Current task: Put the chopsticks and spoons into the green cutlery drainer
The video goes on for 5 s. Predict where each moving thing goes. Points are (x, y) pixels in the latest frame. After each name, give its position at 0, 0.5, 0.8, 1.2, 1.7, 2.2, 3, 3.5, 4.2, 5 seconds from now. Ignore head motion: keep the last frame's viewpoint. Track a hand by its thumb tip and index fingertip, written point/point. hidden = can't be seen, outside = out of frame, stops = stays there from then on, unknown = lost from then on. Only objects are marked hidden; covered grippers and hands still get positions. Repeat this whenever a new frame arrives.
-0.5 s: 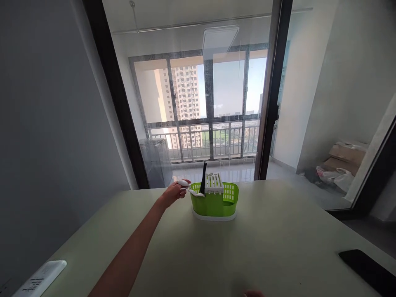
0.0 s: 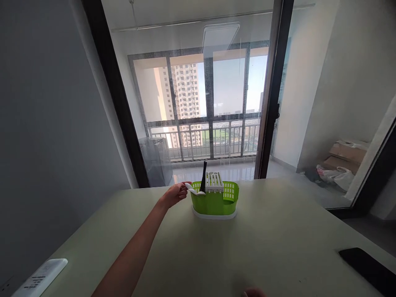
green cutlery drainer: (214, 199) (214, 199) (215, 200) (227, 198) (250, 193) stops
white spoon: (191, 189) (226, 183) stops
left hand: (188, 186)/(190, 184) (177, 204)/(177, 205) (175, 225)/(178, 226) (175, 230)/(180, 232) (175, 231)/(179, 233) (175, 232)/(180, 233) (181, 239)/(186, 239) (183, 242)/(188, 242) stops

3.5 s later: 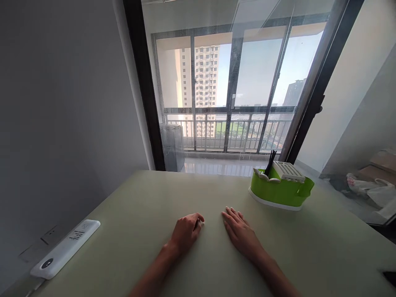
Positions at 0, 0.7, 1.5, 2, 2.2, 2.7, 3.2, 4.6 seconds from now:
right hand: (226, 224)/(222, 214) (226, 225)/(221, 214) (217, 225)/(210, 220) (215, 226)/(210, 227) stops

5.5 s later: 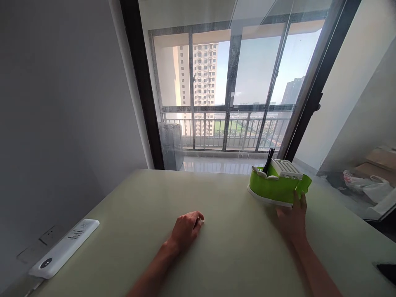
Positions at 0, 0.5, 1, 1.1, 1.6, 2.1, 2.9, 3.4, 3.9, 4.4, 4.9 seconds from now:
green cutlery drainer: (276, 186) (275, 186) (273, 188) (270, 188) (239, 191) (226, 199) stops
bunch of black chopsticks: (268, 163) (268, 163) (268, 163) (268, 163) (268, 163) (268, 163) (268, 163) (217, 175) (217, 174) (215, 174) (205, 171)
left hand: (200, 221)/(204, 222) (199, 220)/(203, 222) (199, 220)/(204, 222) (199, 220)/(204, 222) (197, 219)/(204, 221) (197, 220)/(204, 222) (173, 182)/(174, 180) (219, 159)/(210, 154) (221, 164)/(218, 166) (220, 166)/(218, 167) (200, 153)/(199, 155)

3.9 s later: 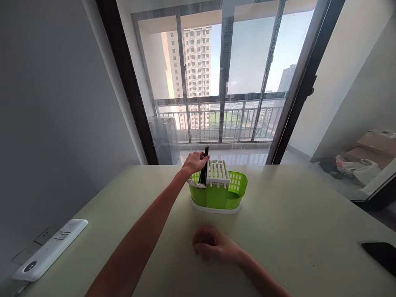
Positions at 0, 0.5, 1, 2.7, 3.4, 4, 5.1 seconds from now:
bunch of black chopsticks: (204, 167) (203, 167) (191, 165) (123, 227) (119, 236) stops
white spoon: (192, 182) (192, 182) (192, 182) (192, 182) (190, 181) (200, 182) (158, 205)
white spoon: (200, 186) (200, 186) (200, 186) (200, 186) (199, 186) (204, 183) (144, 220)
left hand: (211, 157)/(208, 159) (210, 158)/(208, 160) (189, 146)/(188, 149) (151, 168)/(141, 178) (201, 190)/(198, 175) (210, 188)/(204, 188) (163, 186)/(151, 197)

